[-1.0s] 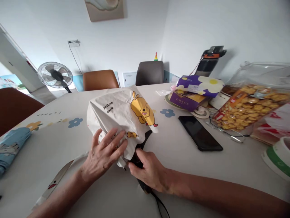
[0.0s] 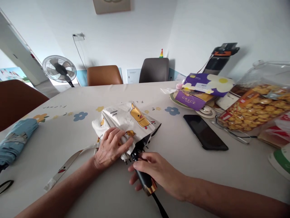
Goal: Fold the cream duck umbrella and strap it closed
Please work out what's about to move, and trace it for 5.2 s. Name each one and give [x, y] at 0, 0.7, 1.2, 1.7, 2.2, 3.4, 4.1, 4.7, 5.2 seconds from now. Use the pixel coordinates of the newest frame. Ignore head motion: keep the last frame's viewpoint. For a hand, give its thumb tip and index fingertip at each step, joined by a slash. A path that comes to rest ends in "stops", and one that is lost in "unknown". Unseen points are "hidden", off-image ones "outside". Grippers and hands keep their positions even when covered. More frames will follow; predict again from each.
cream duck-print umbrella: [126, 129] [127, 129] [132, 122] [134, 124] [135, 125] [139, 125] [137, 125] [135, 125] [134, 125]
left hand: [123, 141]/[132, 139] [123, 144]/[128, 144] unknown
right hand: [132, 163]/[133, 168] [123, 163]/[127, 178] [135, 144]/[139, 148] [134, 141]/[140, 150] [133, 140]/[138, 148] [133, 142]/[135, 146] [133, 142]/[136, 147] [136, 136]/[137, 146] [134, 138]/[137, 147]

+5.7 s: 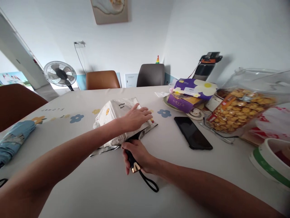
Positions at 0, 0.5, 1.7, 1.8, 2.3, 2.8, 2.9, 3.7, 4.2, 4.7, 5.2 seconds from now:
cream duck-print umbrella: [123, 125] [124, 128] [115, 129] [114, 129] [110, 133] [111, 135] [112, 136] [121, 125] stops
left hand: [139, 118]/[150, 120] [120, 98]/[126, 101] [111, 145]/[125, 134] [111, 143]/[123, 135] [111, 145]/[118, 138] [106, 147]/[114, 142] [107, 150]/[114, 146] [125, 137]/[120, 124] [112, 120]/[118, 105] [83, 139]/[84, 136] [122, 134]/[129, 129]
right hand: [122, 146]/[126, 153] [121, 146]/[125, 153] [117, 154]/[121, 164] [117, 154]/[121, 161] [114, 155]/[119, 162] [111, 154]/[105, 175] [109, 157]/[105, 177] [115, 149]/[118, 157] [115, 148]/[119, 157] [117, 148]/[120, 156] [119, 147]/[121, 156]

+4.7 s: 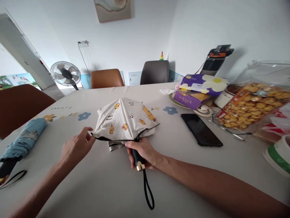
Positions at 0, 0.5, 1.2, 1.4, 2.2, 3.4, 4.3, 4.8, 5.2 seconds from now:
cream duck-print umbrella: [128, 124] [129, 123] [128, 122] [128, 123] [131, 122] [123, 127] [119, 130] [125, 119] [138, 93]
left hand: [93, 136]/[93, 133] [131, 131]/[136, 126] [145, 127]/[146, 122] [147, 128]/[151, 125] [113, 119]/[109, 96] [111, 147]/[119, 127] [121, 138]/[128, 134] [125, 135]/[130, 117] [103, 119]/[103, 115]
right hand: [126, 144]/[129, 152] [128, 143]/[130, 151] [128, 140]/[129, 149] [128, 141]/[129, 147] [127, 139]/[129, 149] [124, 141]/[129, 154] [127, 135]/[120, 159] [131, 143]/[138, 147] [133, 118]/[140, 120]

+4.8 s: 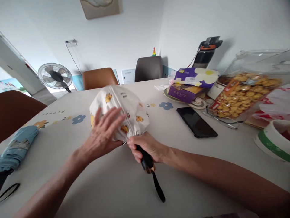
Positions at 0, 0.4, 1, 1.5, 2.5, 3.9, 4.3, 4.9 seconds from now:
cream duck-print umbrella: [121, 118] [132, 91] [114, 111] [119, 116] [114, 118] [125, 112] [114, 118] [123, 112]
left hand: [122, 135]/[126, 116] [99, 120]/[98, 116] [95, 118]/[101, 120] [93, 118]/[95, 123] [110, 122]/[112, 124] [113, 110]/[113, 112] unknown
right hand: [129, 142]/[136, 145] [129, 116]/[136, 118] [118, 123]/[125, 126] [121, 127]/[123, 131] [120, 126]/[120, 136] [122, 126]/[130, 136] [119, 134]/[109, 141] [112, 134]/[121, 141]

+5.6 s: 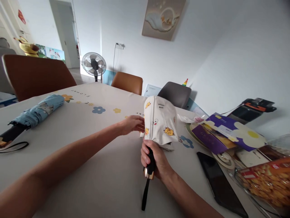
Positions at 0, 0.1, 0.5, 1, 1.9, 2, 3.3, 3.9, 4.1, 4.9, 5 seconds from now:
cream duck-print umbrella: [158, 126] [157, 123] [150, 130] [151, 137] [144, 132] [142, 133] [144, 134] [143, 134] [142, 133] [147, 132] [146, 132]
left hand: [144, 123]/[146, 123] [151, 129]/[150, 131] [138, 127]/[139, 128] [157, 142]/[164, 133] [114, 117]/[115, 114] [110, 127]/[111, 123] [133, 141]/[133, 138] [129, 139]/[131, 141] [130, 140]/[133, 143] [144, 115]/[138, 109] [145, 115]/[142, 115]
right hand: [144, 140]/[147, 152] [141, 144]/[143, 154] [138, 140]/[137, 149] [138, 142]/[138, 146] [137, 142]/[138, 145] [140, 139]/[141, 145] [147, 134]/[139, 146] [145, 135]/[140, 149] [140, 138]/[140, 148] [135, 150]/[136, 161] [135, 150]/[136, 162]

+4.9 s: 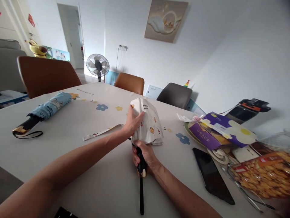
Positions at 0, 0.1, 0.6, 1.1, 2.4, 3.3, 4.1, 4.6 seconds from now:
cream duck-print umbrella: [145, 126] [145, 126] [148, 121] [144, 129] [140, 128] [135, 128] [140, 127] [136, 128]
left hand: [143, 111]/[138, 106] [144, 111]/[142, 112] [142, 108]/[146, 111] [135, 114]/[129, 106] [115, 116]/[116, 119] [105, 123]/[105, 125] [141, 119]/[136, 113] [130, 107]/[134, 110]
right hand: [134, 141]/[135, 150] [134, 141]/[135, 151] [132, 141]/[126, 142] [134, 137]/[132, 144] [144, 129]/[134, 141] [137, 133]/[136, 145] [130, 144]/[130, 153] [128, 146]/[126, 156]

